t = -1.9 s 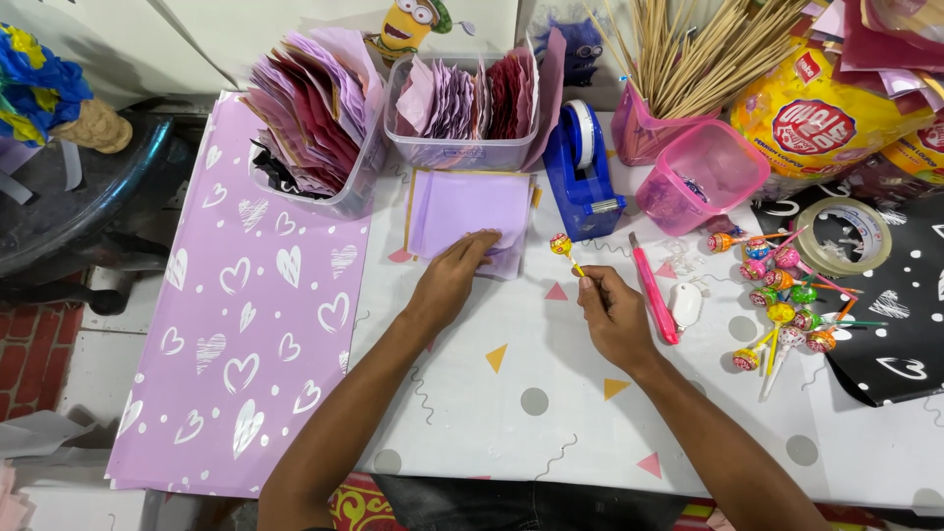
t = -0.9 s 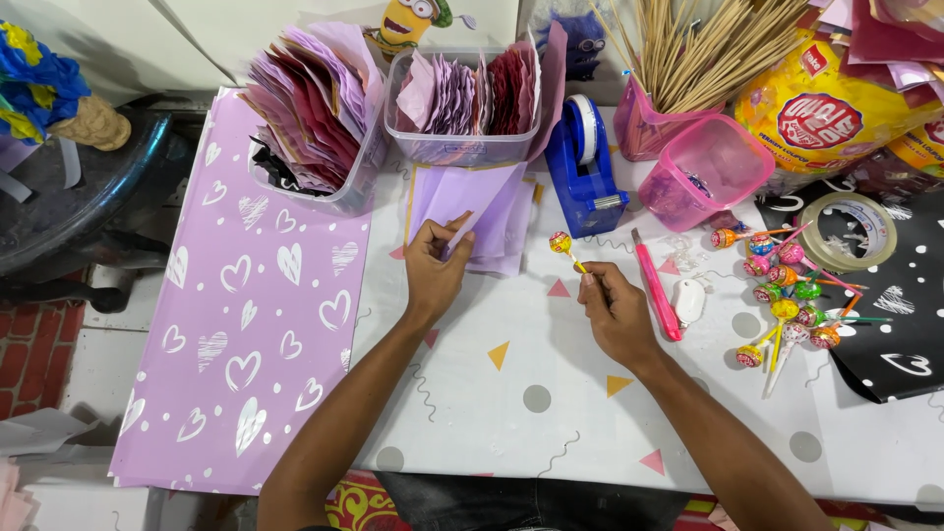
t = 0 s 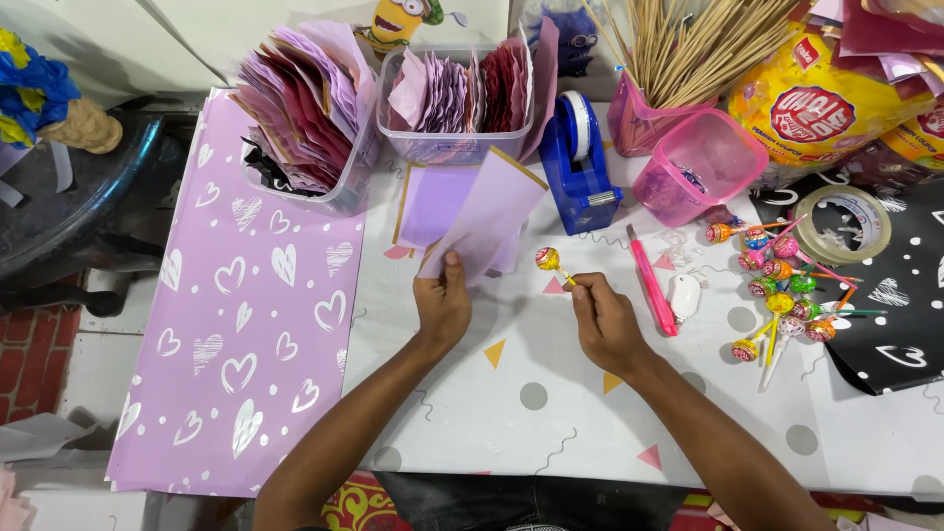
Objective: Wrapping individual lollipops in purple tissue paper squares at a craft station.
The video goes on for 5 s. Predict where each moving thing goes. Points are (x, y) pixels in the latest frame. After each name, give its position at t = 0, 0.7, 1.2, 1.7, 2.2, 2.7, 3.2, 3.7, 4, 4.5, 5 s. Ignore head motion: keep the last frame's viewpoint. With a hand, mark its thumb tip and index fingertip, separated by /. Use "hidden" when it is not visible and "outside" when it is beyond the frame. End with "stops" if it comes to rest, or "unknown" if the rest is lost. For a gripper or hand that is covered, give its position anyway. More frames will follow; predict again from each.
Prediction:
yellow lollipop: (549, 260) hidden hidden hidden hidden (555, 286) (561, 296) (560, 293) stops
purple tissue paper square: (487, 215) (568, 271) (555, 282) (551, 294) (533, 280) (518, 266) (524, 270) (526, 285) (525, 281) stops
left hand: (450, 254)/(461, 234) (511, 280)/(516, 264) (528, 292)/(526, 260) (531, 302)/(530, 272) (533, 297)/(528, 279) (526, 282)/(512, 270) (531, 287)/(517, 274) (530, 296)/(520, 284) (532, 297)/(523, 279) (527, 289)/(516, 270) (525, 292)/(516, 273)
right hand: (582, 291)/(566, 294) (585, 308)/(571, 318) (584, 311)/(574, 329) (583, 311)/(571, 330) (555, 304)/(555, 310) (543, 314)/(549, 275) (549, 298)/(551, 300) (554, 304)/(555, 321) (560, 295)/(555, 313) (556, 306)/(558, 279) (558, 303)/(556, 285)

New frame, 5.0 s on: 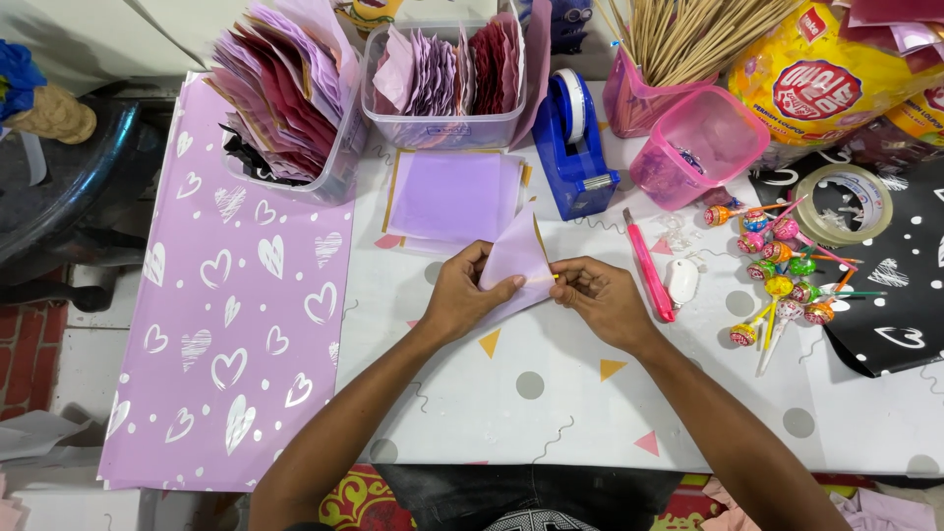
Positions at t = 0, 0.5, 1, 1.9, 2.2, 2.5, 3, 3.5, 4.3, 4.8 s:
yellow lollipop: (552, 276) (531, 272) (511, 269) (514, 269) (515, 270) (512, 267) (518, 276) (518, 280) (499, 290) (494, 281)
purple tissue paper square: (518, 264) (517, 264) (527, 255) (523, 265) (518, 264) (510, 259) (522, 268) (527, 268) (524, 305) (513, 296)
left hand: (520, 280)/(509, 260) (520, 277)/(509, 256) (515, 283)/(506, 236) (514, 270)/(512, 243) (515, 268)/(508, 249) (508, 261)/(500, 243) (520, 273)/(514, 251) (522, 277)/(514, 257) (523, 285)/(533, 275) (519, 271)/(547, 257)
right hand: (553, 290)/(551, 272) (553, 290)/(556, 283) (563, 275)/(566, 271) (564, 279)/(567, 273) (560, 288)/(562, 279) (560, 284)/(552, 279) (558, 295)/(568, 292) (555, 298)/(551, 296) (546, 310)/(543, 320) (534, 310)/(532, 318)

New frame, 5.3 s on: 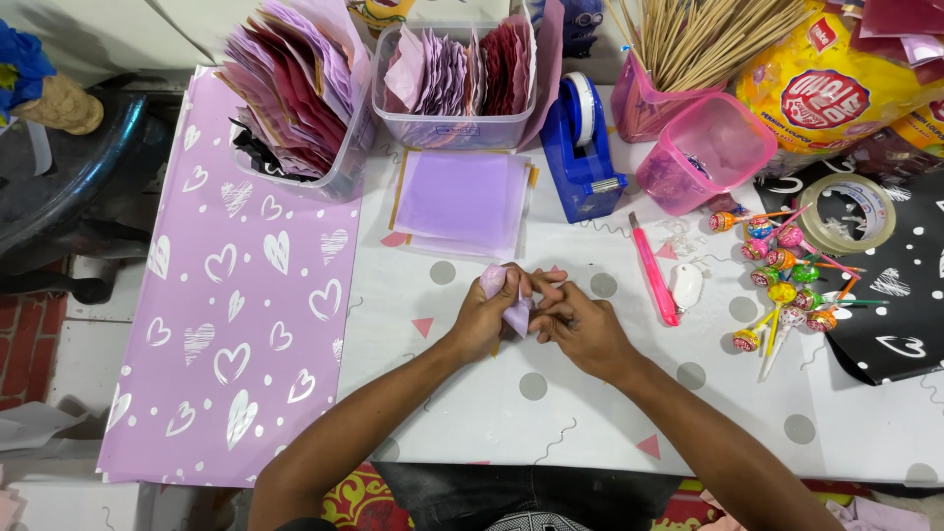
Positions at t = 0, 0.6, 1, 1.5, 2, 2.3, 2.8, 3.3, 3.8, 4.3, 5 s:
yellow lollipop: (494, 279) (528, 284) (539, 292) (549, 306) (555, 304) (554, 309) (558, 304) (557, 303) (552, 306) (553, 296) (555, 304)
purple tissue paper square: (506, 296) (528, 289) (539, 292) (548, 306) (554, 307) (553, 312) (552, 308) (553, 307) (546, 312) (553, 298) (555, 304)
left hand: (514, 265)/(534, 297) (527, 275)/(542, 299) (553, 296)/(562, 287) (558, 312)/(543, 330) (549, 296)/(559, 320) (551, 298)/(553, 328) (554, 294)/(532, 339) (547, 293)/(551, 328) (542, 285)/(548, 330) (544, 293)/(546, 325) (545, 301)/(540, 328)
right hand: (530, 316)/(539, 317) (570, 282)/(556, 288) (552, 294)/(544, 267) (549, 326)/(540, 282) (562, 295)/(548, 292) (559, 302)/(546, 301) (565, 299)/(555, 295) (570, 296)/(557, 299) (569, 293)/(556, 299) (567, 305)/(554, 299) (557, 305)/(544, 293)

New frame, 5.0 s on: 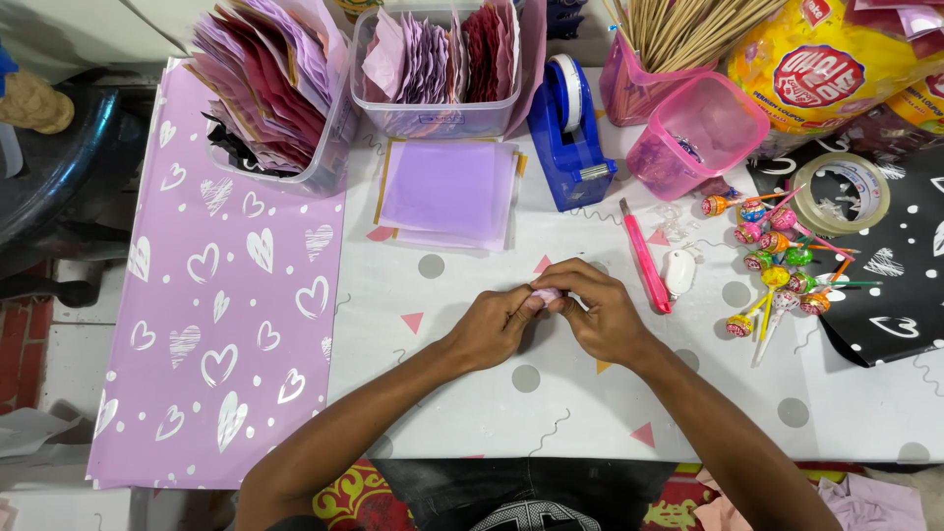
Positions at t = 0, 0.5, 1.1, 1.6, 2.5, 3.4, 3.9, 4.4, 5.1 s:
yellow lollipop: (546, 296) (549, 293) (547, 301) (549, 315) (548, 287) (537, 279) (549, 296) (546, 307) (531, 265)
purple tissue paper square: (546, 296) (549, 293) (547, 301) (540, 323) (544, 287) (537, 279) (547, 296) (543, 311) (531, 265)
left hand: (536, 293)/(531, 320) (541, 296)/(532, 316) (540, 289)/(536, 328) (544, 308)/(539, 337) (533, 287)/(532, 295) (517, 287)/(529, 291) (529, 295)/(537, 317) (537, 312)/(532, 333) (522, 283)/(534, 284)
right hand: (547, 298)/(534, 286) (556, 299)/(544, 281) (554, 295)/(535, 291) (557, 306)/(539, 308) (550, 288)/(543, 272) (539, 296)/(533, 265) (544, 298)/(534, 287) (553, 307)/(539, 304) (713, 112)/(705, 113)

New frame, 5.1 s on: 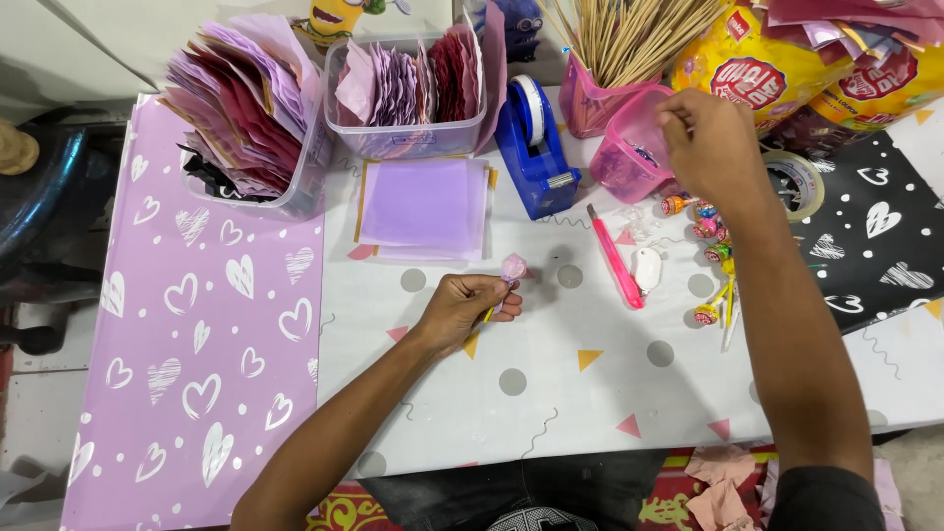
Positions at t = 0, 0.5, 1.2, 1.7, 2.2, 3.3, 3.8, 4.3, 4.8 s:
yellow lollipop: (512, 270) (514, 277) (518, 282) (520, 285) (523, 283) (537, 290) (533, 284) (525, 272) (528, 274)
purple tissue paper square: (512, 270) (514, 277) (518, 282) (520, 285) (523, 283) (537, 290) (533, 284) (523, 272) (527, 274)
left hand: (505, 287)/(516, 288) (509, 294)/(513, 287) (513, 301)/(518, 292) (512, 295)/(519, 290) (512, 289)/(520, 280) (524, 297)/(522, 288) (520, 293)/(520, 281) (512, 284)/(511, 264) (514, 285)/(510, 275)
right hand: (664, 118)/(658, 120) (626, 173)/(614, 170) (634, 156)/(637, 163) (653, 110)/(646, 111) (633, 161)/(617, 139) (529, 286)/(520, 269) (528, 291)/(519, 271) (524, 288)/(517, 288) (524, 289)/(518, 290)

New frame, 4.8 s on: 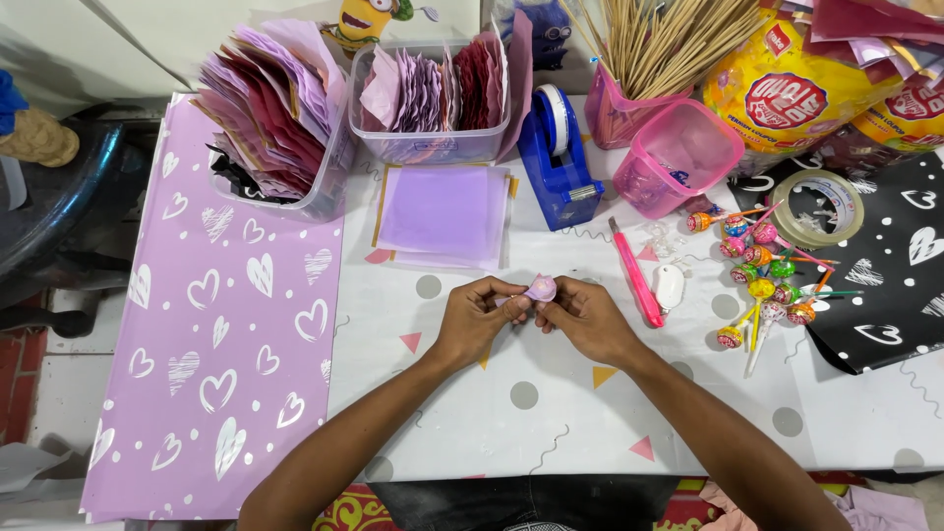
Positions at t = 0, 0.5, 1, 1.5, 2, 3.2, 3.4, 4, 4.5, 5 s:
right hand: (538, 304)/(532, 305) (541, 314)/(537, 316) (541, 299)/(533, 308) (534, 303)/(532, 306) (541, 305)/(540, 305) (535, 299)/(534, 285) (548, 301)/(540, 301) (541, 301)/(545, 310) (533, 295)/(535, 299) (545, 300)/(533, 312)

